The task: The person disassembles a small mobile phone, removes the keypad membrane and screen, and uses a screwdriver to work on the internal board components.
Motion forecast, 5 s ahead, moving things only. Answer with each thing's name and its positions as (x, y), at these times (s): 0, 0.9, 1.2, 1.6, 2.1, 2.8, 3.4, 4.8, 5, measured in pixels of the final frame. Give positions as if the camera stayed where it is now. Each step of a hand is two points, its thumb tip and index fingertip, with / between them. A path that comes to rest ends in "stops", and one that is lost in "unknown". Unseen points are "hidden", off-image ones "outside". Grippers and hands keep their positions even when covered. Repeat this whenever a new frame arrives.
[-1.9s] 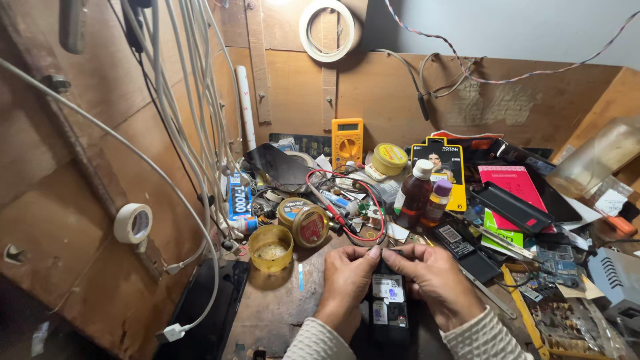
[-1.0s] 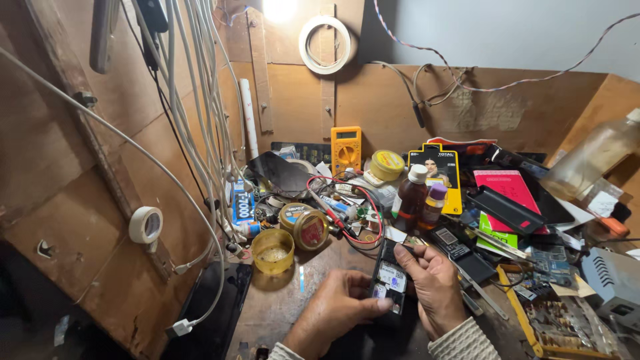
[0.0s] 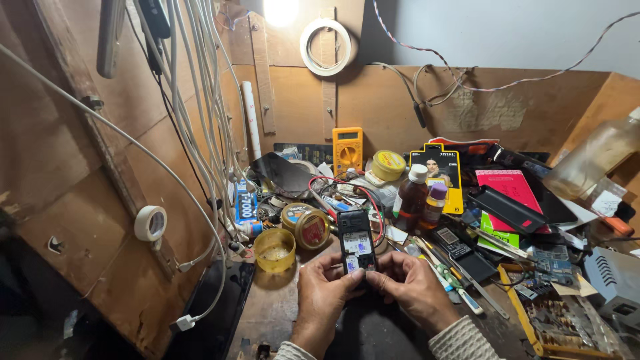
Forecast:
small black phone with open back and white labels: (358, 248) (370, 261) (373, 263) (373, 263) (370, 261) (370, 258) (368, 258) (373, 264) (378, 262)
left hand: (360, 271)/(356, 256) (370, 283)/(367, 269) (375, 286)/(370, 268) (376, 285)/(369, 270) (372, 283)/(363, 262) (370, 280)/(361, 262) (370, 280)/(359, 262) (368, 229)/(370, 227) (370, 230)/(374, 230)
right hand: (369, 277)/(371, 273) (382, 258)/(378, 257) (386, 257)/(380, 255) (384, 257)/(380, 255) (382, 257)/(380, 254) (381, 255)/(380, 252) (380, 253)/(378, 252) (386, 253)/(381, 255) (389, 249)/(383, 254)

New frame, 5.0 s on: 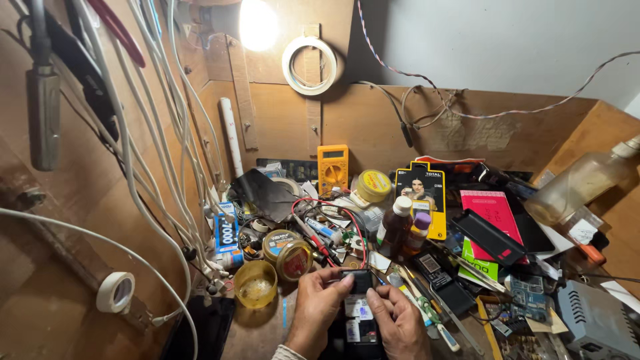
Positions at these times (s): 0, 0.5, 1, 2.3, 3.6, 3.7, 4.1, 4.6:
small black phone with open back and white labels: (359, 311) (356, 322) (360, 317) (363, 332) (373, 329) (371, 328) (373, 340) (371, 342)
blue precision screwdriver: hidden hidden hidden (396, 300) (396, 300) (409, 309) (460, 313) (447, 291)
left hand: (351, 279)/(356, 276) (351, 290)/(354, 285) (357, 333)/(353, 317) outside/(349, 329) outside/(366, 318) outside/(363, 321) outside/(362, 334) outside/(360, 334)
right hand: (370, 295)/(365, 299) (367, 297)/(368, 298) (369, 298)/(372, 293) (377, 344)/(382, 338) (413, 316)/(424, 316) (424, 311)/(435, 311) (467, 315)/(468, 306) (442, 294)/(451, 296)

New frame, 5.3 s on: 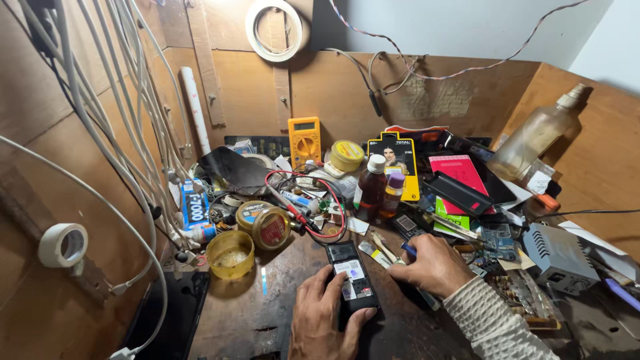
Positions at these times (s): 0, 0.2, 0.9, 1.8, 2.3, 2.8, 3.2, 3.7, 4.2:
small black phone with open back and white labels: (351, 278) (352, 278) (348, 277) (351, 278) (350, 274) (350, 276) (350, 277) (366, 265) (350, 284)
blue precision screwdriver: (409, 250) (412, 253) (432, 248) (451, 211) (405, 239) (384, 231) (381, 251) (392, 244) (393, 243)
white and green toothbrush: (392, 257) (391, 256) (433, 253) (402, 258) (397, 246) hidden hidden hidden hidden
slim white and blue packet: (378, 257) (378, 256) (405, 252) (423, 236) stops
left hand: (367, 313)/(339, 274) (367, 313)/(339, 274) (366, 313)/(336, 271) (365, 315)/(339, 274) (361, 313)/(341, 274) (358, 316)/(340, 276) (362, 306)/(330, 267) (358, 287)/(349, 244) (364, 275)/(344, 252)
right hand: (392, 271)/(414, 269) (391, 273)/(416, 268) (407, 258)/(418, 254) (432, 212)/(444, 215) (399, 256)/(408, 252) (370, 244)/(385, 243) (374, 257)/(382, 256) (385, 247)/(389, 248) (384, 244)/(392, 251)

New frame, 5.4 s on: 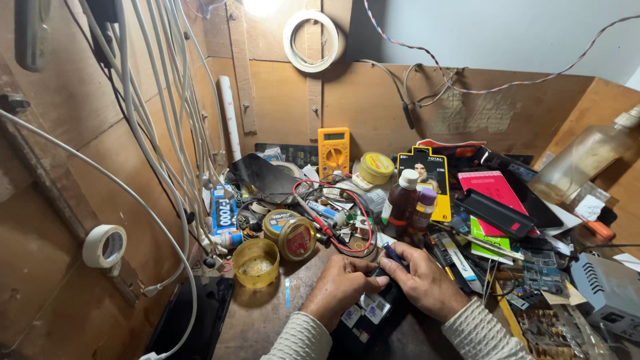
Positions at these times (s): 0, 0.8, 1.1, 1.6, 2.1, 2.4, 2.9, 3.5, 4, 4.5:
blue precision screwdriver: (393, 254) (394, 255) (399, 253) (398, 247) (411, 241) (410, 248) (408, 249) (406, 249) stops
right hand: (382, 262)/(377, 258) (381, 264)/(380, 266) (386, 261)/(379, 258) (390, 254)/(387, 255) (414, 238)/(415, 232) (415, 242)/(421, 228) (412, 243)/(418, 228) (407, 244)/(414, 230) (397, 244)/(405, 228) (402, 242)/(410, 226)

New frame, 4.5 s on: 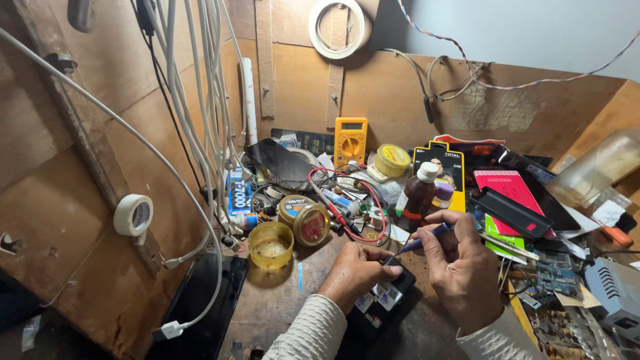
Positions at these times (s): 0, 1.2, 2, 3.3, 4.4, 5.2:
blue precision screwdriver: (421, 240) (421, 242) (413, 238) (412, 232) stops
right hand: (422, 233)/(432, 218) (425, 235)/(433, 222) (407, 237)/(416, 227) (394, 231)/(415, 216) (398, 236)/(411, 221) (401, 234)/(415, 220)

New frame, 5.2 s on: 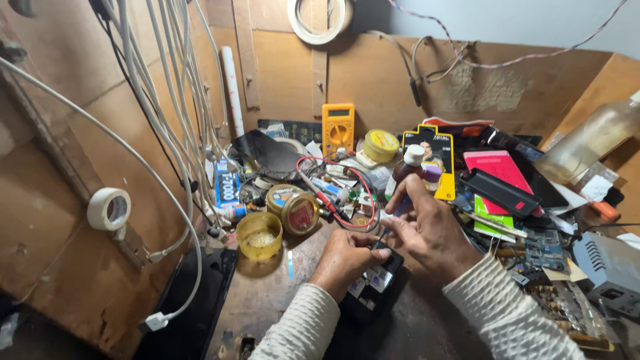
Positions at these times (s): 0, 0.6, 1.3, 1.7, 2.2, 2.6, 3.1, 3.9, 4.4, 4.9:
small black phone with open back and white labels: (374, 281) (375, 279) (373, 281) (374, 280) (375, 283) (382, 288) stops
blue precision screwdriver: (395, 215) (395, 214) (396, 214) (391, 213) (390, 217) (463, 213) (412, 230) (421, 239) (410, 243) (406, 229)
left hand: (387, 254)/(389, 248) (387, 255)/(389, 249) (385, 256)/(388, 250) (385, 253)/(390, 248) (381, 256)/(384, 250) (372, 249)/(374, 242) (378, 251)/(380, 242) stops
right hand: (385, 218)/(398, 203) (382, 219)/(396, 205) (382, 215)/(401, 203) (383, 216)/(394, 200) (374, 211)/(398, 195) (448, 201)/(452, 201) (396, 240)/(410, 237) (408, 245)/(412, 240) (396, 250)/(406, 243) (391, 236)/(388, 241)

